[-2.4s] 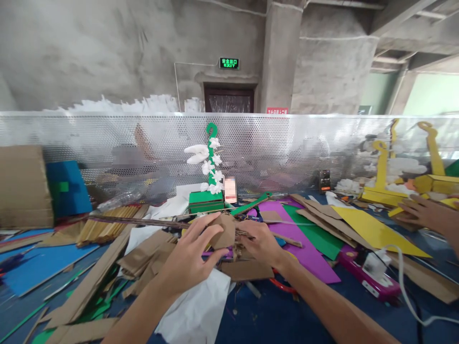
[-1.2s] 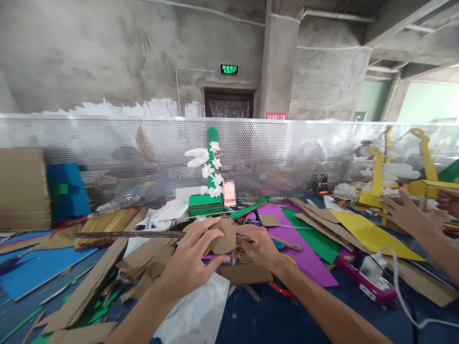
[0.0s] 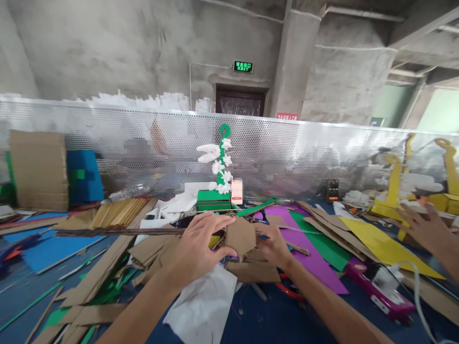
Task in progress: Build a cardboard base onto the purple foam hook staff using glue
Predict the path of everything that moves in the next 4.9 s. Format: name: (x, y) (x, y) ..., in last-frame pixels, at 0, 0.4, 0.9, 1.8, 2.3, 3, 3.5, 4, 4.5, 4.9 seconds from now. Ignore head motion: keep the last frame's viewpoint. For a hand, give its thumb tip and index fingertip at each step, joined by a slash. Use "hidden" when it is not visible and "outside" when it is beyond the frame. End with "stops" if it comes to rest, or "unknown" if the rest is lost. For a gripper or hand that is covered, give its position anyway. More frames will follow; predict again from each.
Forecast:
purple foam hook staff with cardboard base: (156, 231) (158, 231) (159, 231) (159, 232) (163, 235) (162, 216) (162, 240) (166, 251) (165, 252) (154, 256)
left hand: (235, 249)/(232, 219) (233, 248)/(230, 219) (232, 249)/(230, 218) (240, 253)/(244, 226) (231, 249)/(246, 241) (224, 228)/(227, 200) (226, 230)/(224, 206) (229, 233)/(232, 217) (231, 233)/(239, 219) (224, 230)/(225, 205)
right hand: (251, 235)/(241, 235) (252, 235)/(241, 236) (251, 234)/(241, 234) (255, 234)/(240, 232) (252, 233)/(240, 232) (254, 223)/(248, 220) (246, 232)/(241, 228) (241, 238)/(237, 236) (239, 240)/(238, 239) (244, 236)/(240, 235)

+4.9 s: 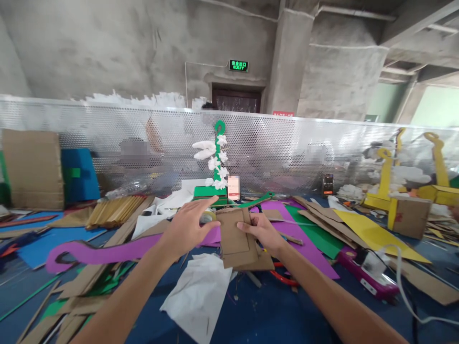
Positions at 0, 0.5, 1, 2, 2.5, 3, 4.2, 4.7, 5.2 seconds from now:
purple foam hook staff with cardboard base: (149, 246) (155, 249) (154, 247) (191, 193) (193, 197) (184, 180) (182, 179) (185, 192) (184, 203)
small cardboard hexagon: hidden hidden hidden (172, 251) (172, 250) (197, 245) (194, 256) (191, 257) (195, 264)
left hand: (218, 221)/(219, 197) (222, 225)/(227, 210) (223, 227)/(228, 204) (175, 231)/(171, 231) (162, 269)/(176, 242) (198, 253)/(206, 238) (199, 248)/(194, 251) (189, 260)/(195, 243) (190, 264)/(193, 251)
right hand: (238, 225)/(234, 226) (235, 228)/(231, 227) (234, 227)/(232, 227) (248, 211)/(246, 210) (248, 213)/(245, 211) (251, 212)/(247, 210) (252, 209)/(248, 208) (251, 208)/(249, 208) (249, 210)/(245, 210)

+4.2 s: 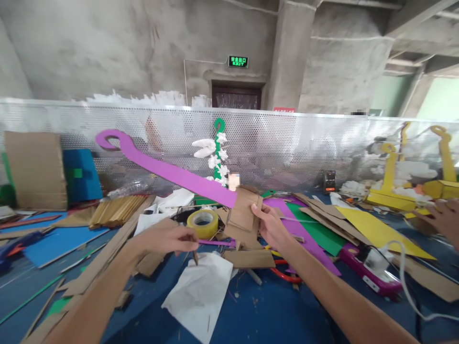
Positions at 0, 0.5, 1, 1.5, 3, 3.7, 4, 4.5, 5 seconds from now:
purple foam hook staff with cardboard base: (181, 178) (184, 190) (184, 201) (172, 208) (146, 207) (139, 209) stops
blue hot glue gun: hidden hidden hidden hidden (257, 211) (262, 203) (255, 203) (256, 210) (240, 230)
left hand: (198, 246)/(195, 249) (189, 258)/(195, 241) (190, 262)/(193, 250) unknown
right hand: (251, 207)/(248, 206) (251, 206)/(249, 206) (248, 208)/(245, 208) (244, 209)/(240, 213) (261, 222)/(263, 216) (261, 207)/(261, 202) (249, 221)/(250, 215) (250, 217)/(246, 218) (239, 237)/(243, 233)

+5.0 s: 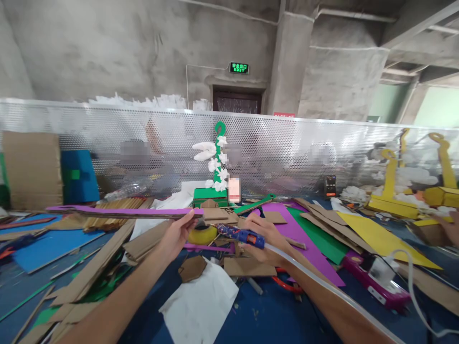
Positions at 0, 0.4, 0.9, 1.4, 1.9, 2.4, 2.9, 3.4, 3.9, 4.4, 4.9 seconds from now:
blue hot glue gun: (241, 236) (238, 235) (239, 235) (242, 233) (239, 234) (243, 230) (241, 231) (241, 229) stops
right hand: (240, 244)/(244, 239) (238, 241)/(246, 241) (237, 240)/(249, 242) (239, 242)/(242, 238) (238, 240)/(247, 241) (241, 237)/(251, 238) (239, 238)/(248, 239) (241, 235)/(249, 237) (241, 238)/(245, 236) (243, 235)/(247, 234) (267, 209)/(249, 208)

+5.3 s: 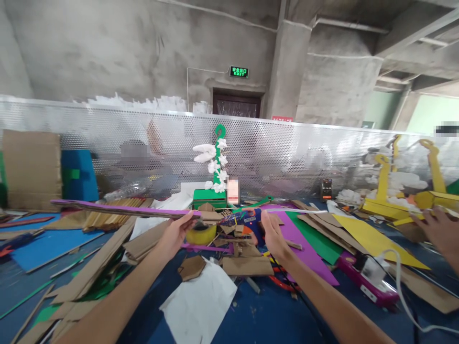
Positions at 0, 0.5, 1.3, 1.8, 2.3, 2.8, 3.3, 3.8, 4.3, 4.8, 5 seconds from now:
right hand: (261, 212)/(249, 227) (245, 229)/(247, 233) (244, 229)/(251, 235) (244, 228)/(253, 236) (246, 227)/(254, 232) (245, 230)/(252, 233) (243, 231)/(252, 234) (247, 230)/(252, 233) (243, 233)/(249, 235) (244, 230)/(252, 235) (245, 228)/(254, 235)

